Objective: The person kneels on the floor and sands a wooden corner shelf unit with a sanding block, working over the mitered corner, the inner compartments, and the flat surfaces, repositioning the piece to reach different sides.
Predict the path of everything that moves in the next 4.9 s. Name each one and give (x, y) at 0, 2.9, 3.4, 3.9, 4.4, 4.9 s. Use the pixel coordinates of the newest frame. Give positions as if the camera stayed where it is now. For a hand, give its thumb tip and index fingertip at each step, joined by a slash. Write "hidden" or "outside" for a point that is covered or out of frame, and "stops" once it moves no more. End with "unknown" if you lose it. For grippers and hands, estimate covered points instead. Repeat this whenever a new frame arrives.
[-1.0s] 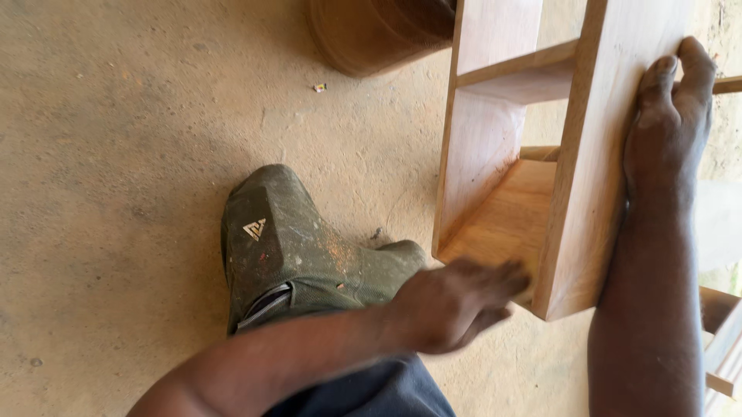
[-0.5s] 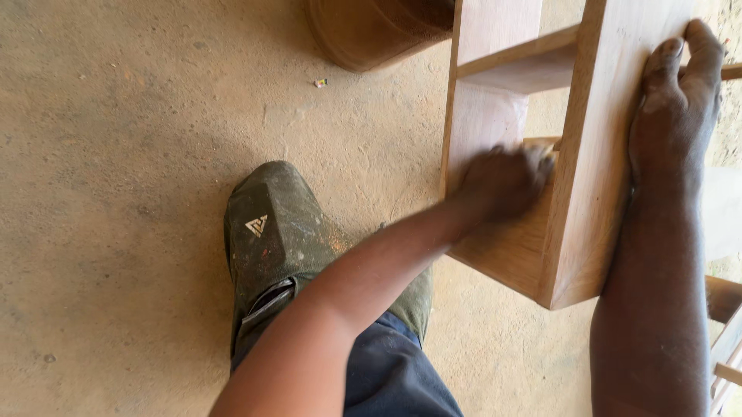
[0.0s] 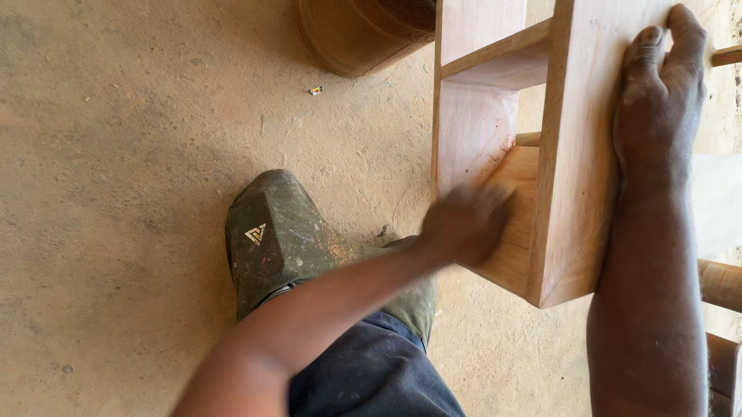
folded yellow sanding disc: (501, 189) (472, 163) hidden hidden hidden hidden
left hand: (507, 208)/(499, 199) (467, 173)/(452, 144) (483, 152)/(479, 134) (478, 173)/(474, 151) (459, 203)/(450, 182) (436, 217)/(434, 196)
right hand: (652, 40)/(673, 14) (607, 46)/(622, 37) unknown

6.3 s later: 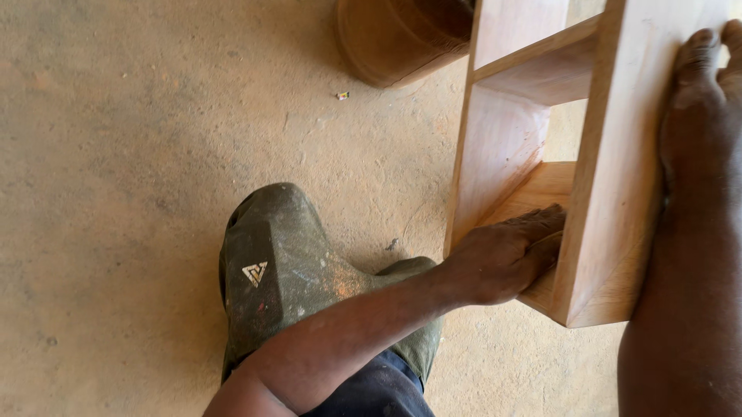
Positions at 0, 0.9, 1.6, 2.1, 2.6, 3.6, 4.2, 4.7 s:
left hand: (561, 247)/(572, 220) (523, 231)/(514, 219) (499, 306)/(496, 263) (495, 305)/(489, 258) (409, 261)/(415, 232) (490, 197)/(500, 183) (516, 178)/(523, 167) (527, 154)/(538, 140)
right hand: (696, 57)/(723, 30) (687, 41)/(715, 34) (678, 35)/(710, 28) (681, 35)/(702, 33) (676, 34)/(704, 28) (673, 39)/(701, 30) (689, 42)/(707, 30) (684, 32)/(712, 17)

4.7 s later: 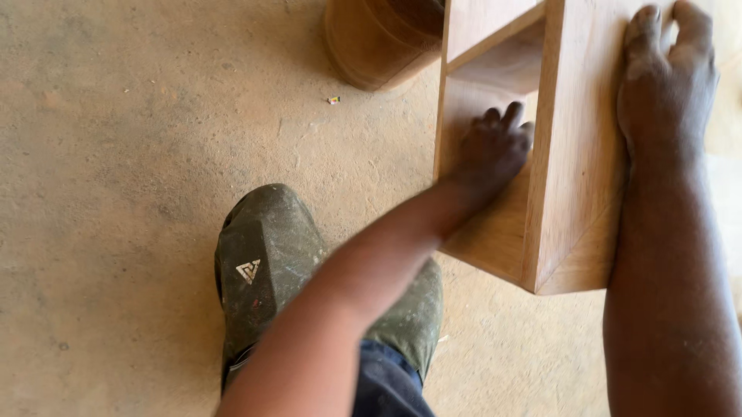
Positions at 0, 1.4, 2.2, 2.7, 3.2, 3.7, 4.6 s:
left hand: (514, 142)/(524, 128) (379, 249)/(362, 239) (519, 150)/(520, 135) (526, 141)/(523, 127) (525, 147)/(529, 121) (522, 145)/(522, 126) (470, 194)/(468, 185)
right hand: (645, 7)/outside (651, 24)/(687, 12) (652, 17)/(688, 10) (650, 17)/(685, 13) (645, 23)/(677, 19) (645, 20)/(678, 15) (637, 23)/(676, 16)

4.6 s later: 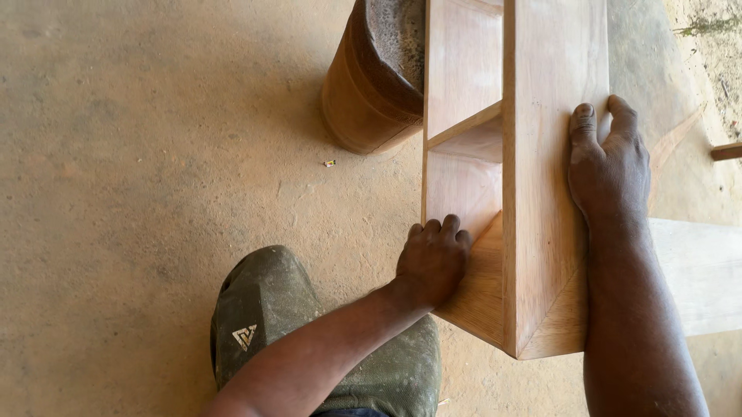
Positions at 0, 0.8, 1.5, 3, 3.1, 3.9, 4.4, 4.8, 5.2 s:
folded yellow sanding disc: hidden hidden hidden (333, 339) (340, 344) (268, 383) outside outside (314, 397)
left hand: (458, 250)/(456, 241) (498, 206)/(493, 188) (394, 320)/(393, 306) (347, 349)/(342, 314) (351, 355)/(348, 305) (303, 373)/(291, 325) (336, 390)/(329, 346) (341, 392)/(334, 352) (332, 371)/(328, 345)
right hand: (584, 109)/(617, 102) (579, 106)/(612, 101) (580, 112)/(615, 105) (590, 113)/(624, 102) (587, 112)/(622, 101) (586, 317)/(601, 290) (478, 261)/(482, 257) (476, 268)/(485, 265) (449, 310)/(478, 285)

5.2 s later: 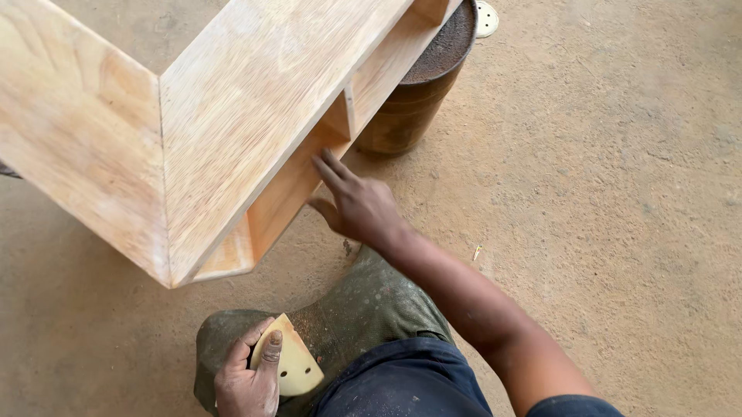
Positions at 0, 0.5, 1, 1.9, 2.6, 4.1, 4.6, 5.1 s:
folded yellow sanding disc: (290, 357) (357, 249) (433, 137) hidden (500, 212) outside outside outside
left hand: (280, 332)/(270, 319) (364, 276)/(345, 241) (313, 22)/outside (301, 9)/outside (318, 1)/outside outside outside outside
right hand: (313, 205)/(322, 162) (353, 294)/(356, 233) (431, 141)/(439, 117) (360, 43)/(352, 5) (503, 215)/(502, 208) (484, 3)/outside unknown

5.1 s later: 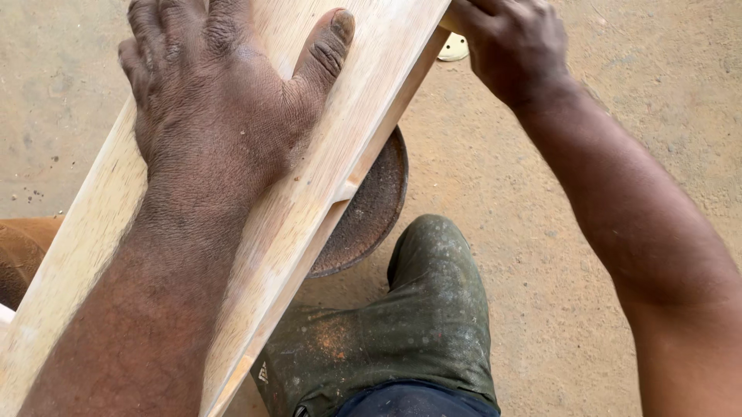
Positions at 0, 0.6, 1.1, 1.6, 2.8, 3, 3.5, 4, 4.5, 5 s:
folded yellow sanding disc: (452, 21) (492, 36) hidden hidden (460, 46) (442, 41) (459, 50) (482, 12) outside (486, 3)
left hand: (323, 52)/outside (339, 46)/outside (342, 42)/outside (343, 45)/outside (328, 52)/outside (322, 58)/outside (332, 50)/outside (339, 45)/outside (340, 46)/outside (350, 32)/outside
right hand: (453, 14)/outside (509, 37)/(517, 36) unknown

